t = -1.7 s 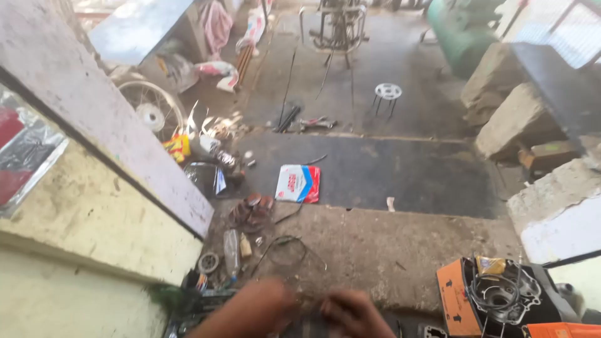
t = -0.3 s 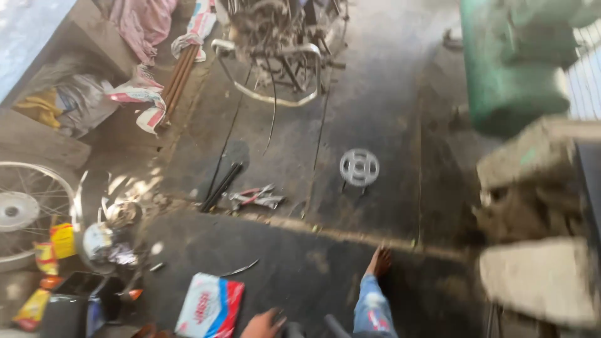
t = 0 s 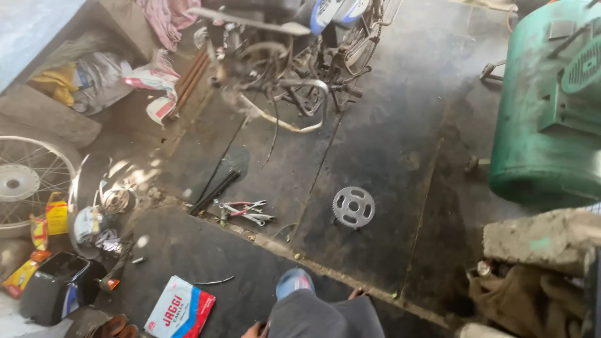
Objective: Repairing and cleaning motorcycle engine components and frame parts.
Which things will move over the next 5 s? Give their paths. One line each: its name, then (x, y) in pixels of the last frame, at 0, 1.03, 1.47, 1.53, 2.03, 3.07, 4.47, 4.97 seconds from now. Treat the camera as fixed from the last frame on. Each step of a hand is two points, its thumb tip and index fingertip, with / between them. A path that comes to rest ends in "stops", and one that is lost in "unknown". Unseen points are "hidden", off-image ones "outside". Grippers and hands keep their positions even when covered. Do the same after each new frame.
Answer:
flat teal hacksaw-blade scraper: hidden hidden hidden hidden hidden (397, 96) (363, 74) (354, 78)
small metal stool with sprocket seat: (353, 207) hidden hidden hidden (371, 181) (373, 149) hidden hidden
left hand: (274, 321)/(267, 314) (340, 138)/(341, 133) (332, 148)/(331, 146) (331, 147)/(330, 146) (365, 180)/(363, 181) (367, 152)/(367, 154) (362, 152)/(362, 148) (355, 139)/(355, 140)

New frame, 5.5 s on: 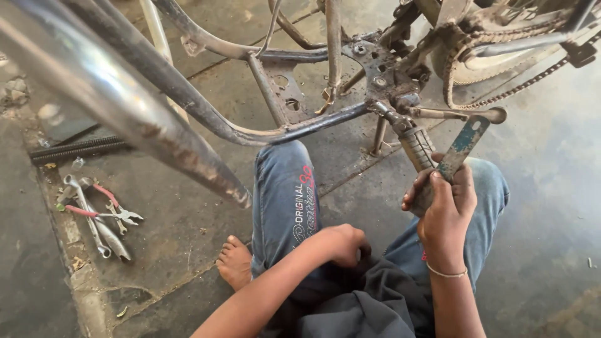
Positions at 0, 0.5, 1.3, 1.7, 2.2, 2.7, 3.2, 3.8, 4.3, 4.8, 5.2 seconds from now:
flat teal hacksaw-blade scraper: (454, 157) (460, 171) (446, 177) (506, 214) (559, 120) (439, 59) (437, 84) (425, 91) (425, 82) (426, 77) (420, 82)
left hand: (355, 265)/(370, 259) (368, 312)/(371, 292) (361, 270)/(370, 264) (372, 275)/(375, 269) (357, 282)/(359, 275) (381, 279)/(379, 268) (406, 246)/(400, 234) (417, 252)/(410, 240) (414, 61)/(412, 63) (403, 56)/(389, 53) (403, 56)/(390, 53)
right hand: (437, 175)/(434, 157) (445, 189)/(442, 170) (432, 193)/(429, 176) (469, 237)/(465, 210) (533, 146)/(539, 121) (451, 71)/(449, 60) (457, 95)/(449, 80) (450, 103)/(432, 83) (448, 95)/(431, 75) (444, 96)/(429, 81) (441, 99)/(427, 81)

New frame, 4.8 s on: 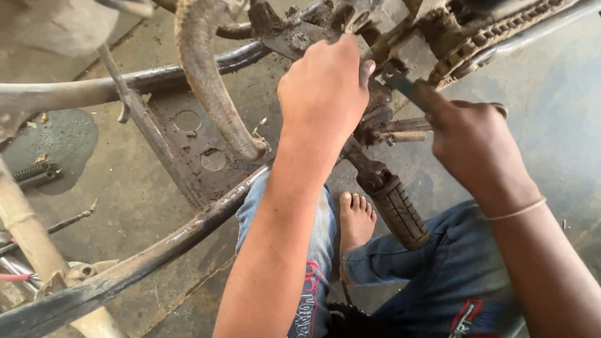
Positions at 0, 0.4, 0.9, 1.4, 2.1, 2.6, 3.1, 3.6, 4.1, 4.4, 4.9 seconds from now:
flat teal hacksaw-blade scraper: (406, 87) (397, 95) (403, 98) (392, 94) (379, 116) (372, 125) (375, 111) (380, 104) (380, 91) hidden hidden
left hand: (368, 67)/(347, 60) (370, 66)/(349, 60) (369, 69)/(349, 62) (369, 79)/(349, 73) (363, 76)/(348, 67) (360, 75)/(348, 67) (360, 76)/(347, 64) (363, 78)/(349, 67) (365, 78)/(350, 66) (361, 79)/(352, 65) (354, 82)/(355, 67)
right hand: (431, 119)/(411, 93) (428, 123)/(407, 93) (436, 124)/(415, 93) (417, 118)/(406, 88) (412, 143)/(390, 114) (411, 149)/(379, 112) (413, 138)/(381, 104) (406, 134)/(386, 98) (406, 120)/(388, 90) (394, 103)/(392, 94) (408, 87)/(417, 91)

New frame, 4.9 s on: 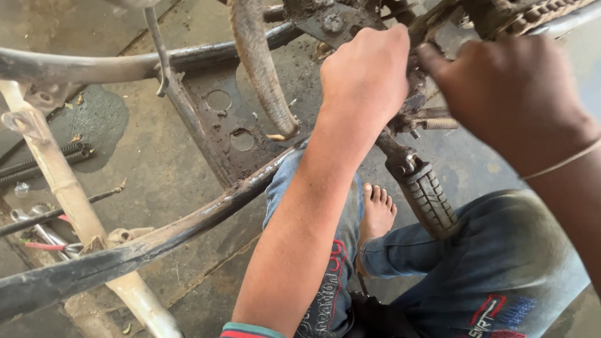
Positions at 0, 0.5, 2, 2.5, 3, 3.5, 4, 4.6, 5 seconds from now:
flat teal hacksaw-blade scraper: hidden hidden hidden (407, 76) (517, 156) (360, 168) hidden hidden hidden
left hand: (388, 67)/(390, 52) (395, 66)/(394, 52) (388, 60)/(394, 42) (386, 59)/(386, 36) (411, 52)/(391, 37) (422, 81)/(413, 57) (413, 71)/(401, 35) (421, 71)/(410, 33) (440, 66)/(428, 29)
right hand: (447, 73)/(456, 78) (447, 74)/(421, 47) (427, 83)/(433, 91) (432, 86)/(441, 98) (494, 202)/(505, 178) (372, 174)/(357, 183) (386, 135)/(386, 135) (388, 131)/(382, 137) (386, 134)/(380, 139)

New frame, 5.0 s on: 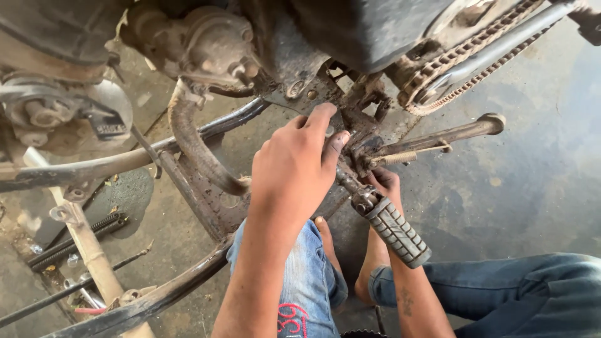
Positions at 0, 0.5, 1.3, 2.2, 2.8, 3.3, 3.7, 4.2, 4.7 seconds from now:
flat teal hacksaw-blade scraper: hidden (332, 186) hidden hidden (433, 151) (390, 129) (372, 126) (378, 127) (356, 126)
left hand: (343, 134)/(329, 108) (340, 135)/(326, 109) (331, 138)/(316, 111) (333, 140)/(318, 116) (329, 140)/(311, 126) (324, 139)/(305, 126) (315, 152)/(304, 131) (331, 126)/(319, 116) (315, 101)/(306, 100)
right hand: (369, 171)/(365, 176) (364, 173)/(365, 168) (364, 163)/(359, 160) (357, 172)/(362, 162) (459, 157)/(461, 144) (416, 127)/(413, 122) (407, 111)/(415, 123) (405, 127)/(401, 120) (385, 132)/(385, 135)

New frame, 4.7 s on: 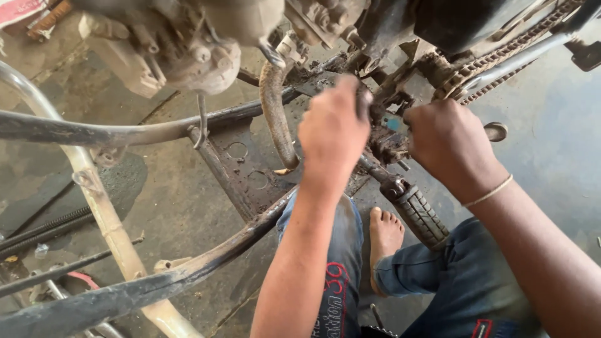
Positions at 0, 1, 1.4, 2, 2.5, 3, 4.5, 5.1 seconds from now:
flat teal hacksaw-blade scraper: (394, 123) (382, 110) (388, 101) (387, 100) (384, 103) (384, 107) (383, 108) (366, 119)
left hand: (367, 94)/(356, 94) (322, 64)/(331, 71) (326, 61)/(335, 80) (330, 59)/(331, 67) (338, 60)/(336, 75) (338, 59)/(335, 75) (335, 60)/(334, 75) (328, 61)/(328, 73)
right hand: (423, 129)/(421, 133) (405, 139)/(401, 117) (412, 132)/(412, 110) (407, 125)/(413, 108) (396, 126)/(401, 103) (395, 126)/(401, 107) (391, 130)/(395, 106) (388, 133)/(388, 110)

